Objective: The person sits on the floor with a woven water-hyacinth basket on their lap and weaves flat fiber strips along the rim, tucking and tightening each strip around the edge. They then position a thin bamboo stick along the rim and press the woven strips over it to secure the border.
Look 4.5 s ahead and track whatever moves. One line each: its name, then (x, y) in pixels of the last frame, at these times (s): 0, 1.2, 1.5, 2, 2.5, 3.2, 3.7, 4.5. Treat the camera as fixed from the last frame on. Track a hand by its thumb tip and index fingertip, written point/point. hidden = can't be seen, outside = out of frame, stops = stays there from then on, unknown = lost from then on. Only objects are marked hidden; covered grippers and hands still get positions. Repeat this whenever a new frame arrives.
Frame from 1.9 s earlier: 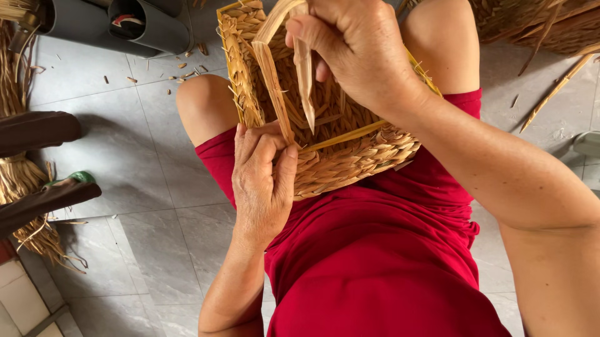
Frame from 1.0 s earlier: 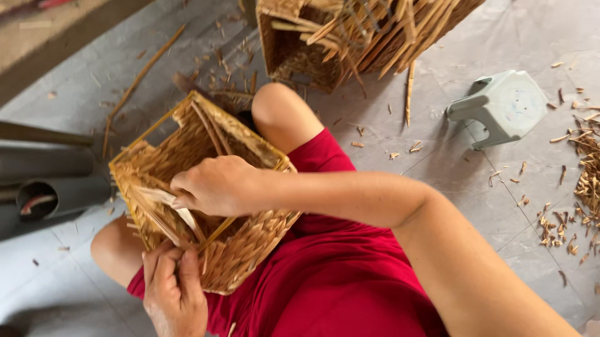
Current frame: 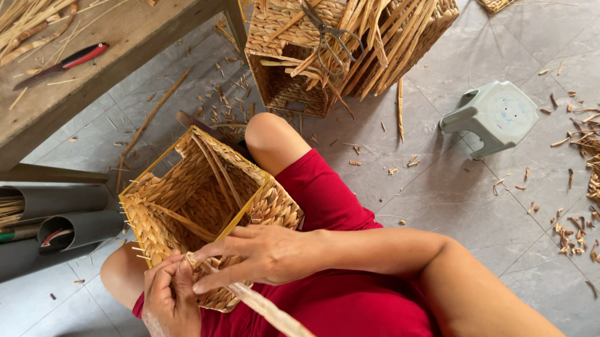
woven water-hyacinth basket with yellow rim: (212, 215) (258, 190) (224, 202) (222, 190) (214, 200) (215, 207) (218, 202) (212, 208)
flat fiber strip with pointed tip: (262, 305) (209, 131) (176, 157) (197, 184) (192, 219) (182, 220) (276, 273) (190, 143)
left hand: (183, 261)/(184, 260) (253, 225)/(247, 228) (225, 249)/(215, 245) (233, 245)/(211, 242) (221, 268)/(204, 252) (193, 260)/(188, 259) (201, 255)/(198, 257) (211, 251)/(201, 253)
right hand: (244, 277)/(210, 287) (203, 117)/(175, 111) (178, 147)/(178, 155) (175, 193)/(190, 198) (190, 221)/(176, 229) (217, 279)/(217, 266) (261, 272)/(233, 274) (193, 184)/(194, 174)

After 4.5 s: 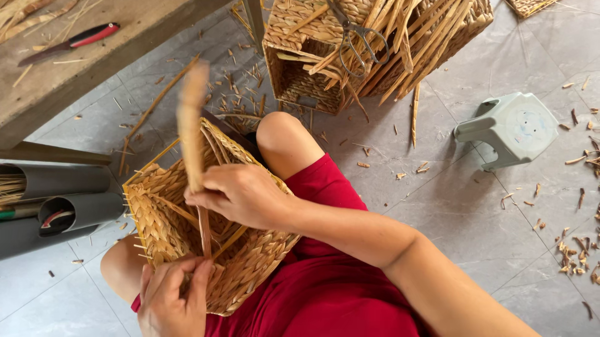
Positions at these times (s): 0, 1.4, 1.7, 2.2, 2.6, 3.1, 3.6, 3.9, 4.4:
woven water-hyacinth basket with yellow rim: (211, 220) (209, 205) (210, 205) (210, 203) (208, 207) (214, 201) (209, 206) (216, 202) (209, 205)
flat fiber strip with pointed tip: (193, 164) (232, 160) (230, 217) (302, 236) (247, 168) (269, 228) (263, 169) (260, 225) (290, 201)
left hand: (207, 262)/(198, 263) (233, 233)/(229, 239) (231, 232)/(223, 237) (240, 248)/(234, 230) (243, 243)/(236, 223) (246, 233)/(247, 233) (241, 241)/(243, 212) (257, 227)/(255, 224) (249, 236)/(242, 216)
right hand: (194, 202)/(196, 193) (285, 148)/(262, 152) (293, 233)/(273, 207) (308, 207)/(310, 219) (288, 164)/(267, 172) (290, 228)/(287, 231) (291, 164)/(270, 176) (296, 225)/(285, 210) (313, 188)/(303, 191)

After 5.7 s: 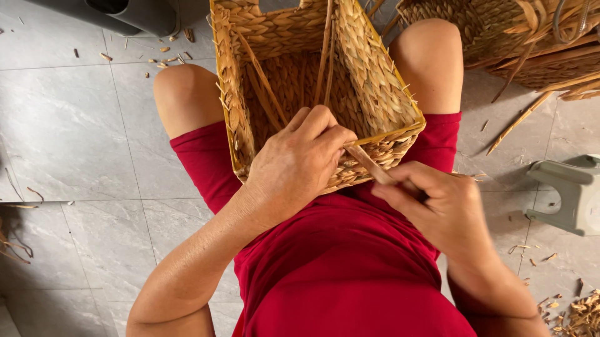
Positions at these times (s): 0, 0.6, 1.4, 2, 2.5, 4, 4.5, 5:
flat fiber strip with pointed tip: (373, 168) (405, 77) (358, 152) (394, 149) (388, 137) (380, 101) (371, 115) (368, 116)
left hand: (340, 152)/(348, 138) (338, 152)/(367, 127) (350, 152)/(346, 150) (361, 157)/(356, 137) (366, 147)/(355, 138) (365, 134)/(352, 133) (370, 144)/(354, 134) (363, 151)/(358, 123)
right hand: (381, 186)/(388, 178) (452, 97)/(408, 93) (357, 167)/(370, 161) (435, 158)/(434, 143) (436, 126)/(430, 114) (397, 86)/(373, 82) (381, 91)/(368, 83) (385, 106)/(364, 102)

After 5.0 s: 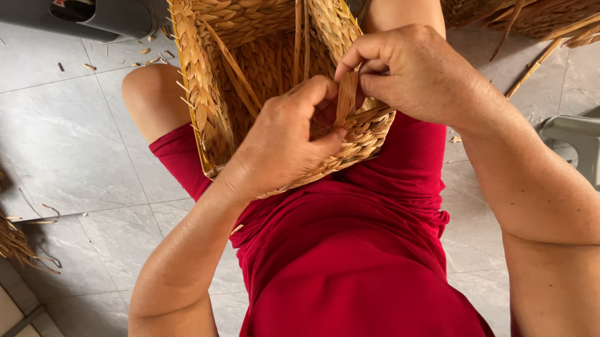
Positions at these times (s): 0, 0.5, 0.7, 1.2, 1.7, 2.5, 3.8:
woven water-hyacinth basket with yellow rim: (279, 84) (279, 85) (280, 86) (283, 86) (290, 95) stops
flat fiber strip with pointed tip: (347, 94) (351, 97) (353, 97) (372, 74) (415, 126) (414, 103) (418, 136)
left hand: (345, 132)/(336, 102) (349, 113)/(340, 113) (350, 104)/(336, 112) (351, 123)/(339, 111) (316, 138)/(325, 137) (333, 138)/(325, 133) (325, 139)/(306, 57)
right hand: (366, 80)/(342, 79) (380, 112)/(376, 94) (364, 130)/(369, 125) (414, 18)/(411, 27) (362, 188)/(356, 169) (344, 128)/(352, 125) (337, 131)/(322, 130)

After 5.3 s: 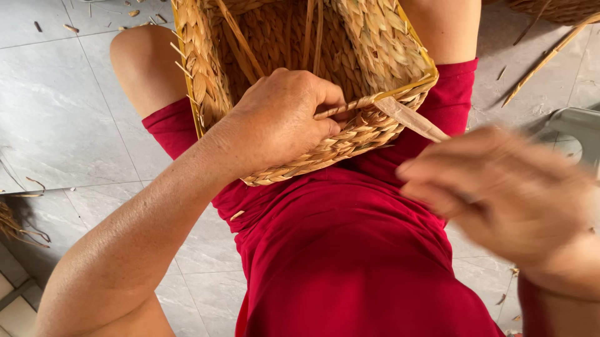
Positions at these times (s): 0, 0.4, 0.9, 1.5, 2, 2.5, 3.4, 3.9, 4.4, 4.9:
woven water-hyacinth basket with yellow rim: (302, 73) (301, 75) (299, 73) (280, 59) (269, 42) (255, 68) (214, 83) (218, 88) (233, 82) (250, 75)
flat fiber strip with pointed tip: (412, 120) (383, 104) (381, 102) (367, 109) (348, 118) (327, 173) hidden hidden hidden hidden
left hand: (337, 127)/(337, 121) (336, 127)/(336, 123) (343, 123)/(339, 111) (321, 120)/(317, 105) (291, 133)/(278, 130) (283, 168)/(275, 160) (253, 182)/(243, 176) (255, 190)/(245, 183) unknown
right hand: (405, 186)/(411, 166) (355, 132)/(360, 122) (366, 118)/(375, 120) (334, 133)/(346, 129) (325, 149)/(328, 133) (420, 72)/(414, 68) outside outside outside outside

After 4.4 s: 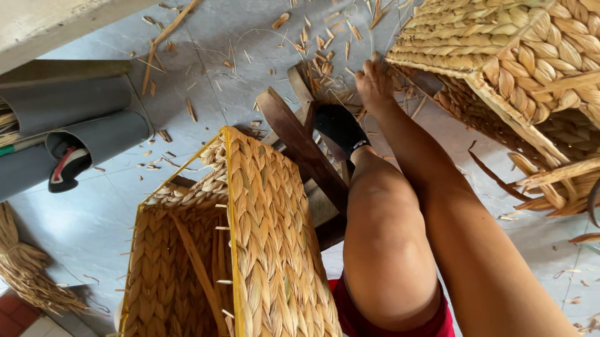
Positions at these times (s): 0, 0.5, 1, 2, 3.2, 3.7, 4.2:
woven water-hyacinth basket with yellow rim: (236, 252) (249, 253) outside outside stops
narrow pale fiber strip: (386, 90) (407, 107) (594, 306) outside outside outside outside
metal scissors: (594, 201) (594, 201) (594, 201) (594, 201) outside outside outside
right hand: (353, 69)/(353, 63) (410, 130)/(400, 120) (537, 299)/(540, 286) outside outside/(495, 335) (588, 291)/(588, 258) unknown

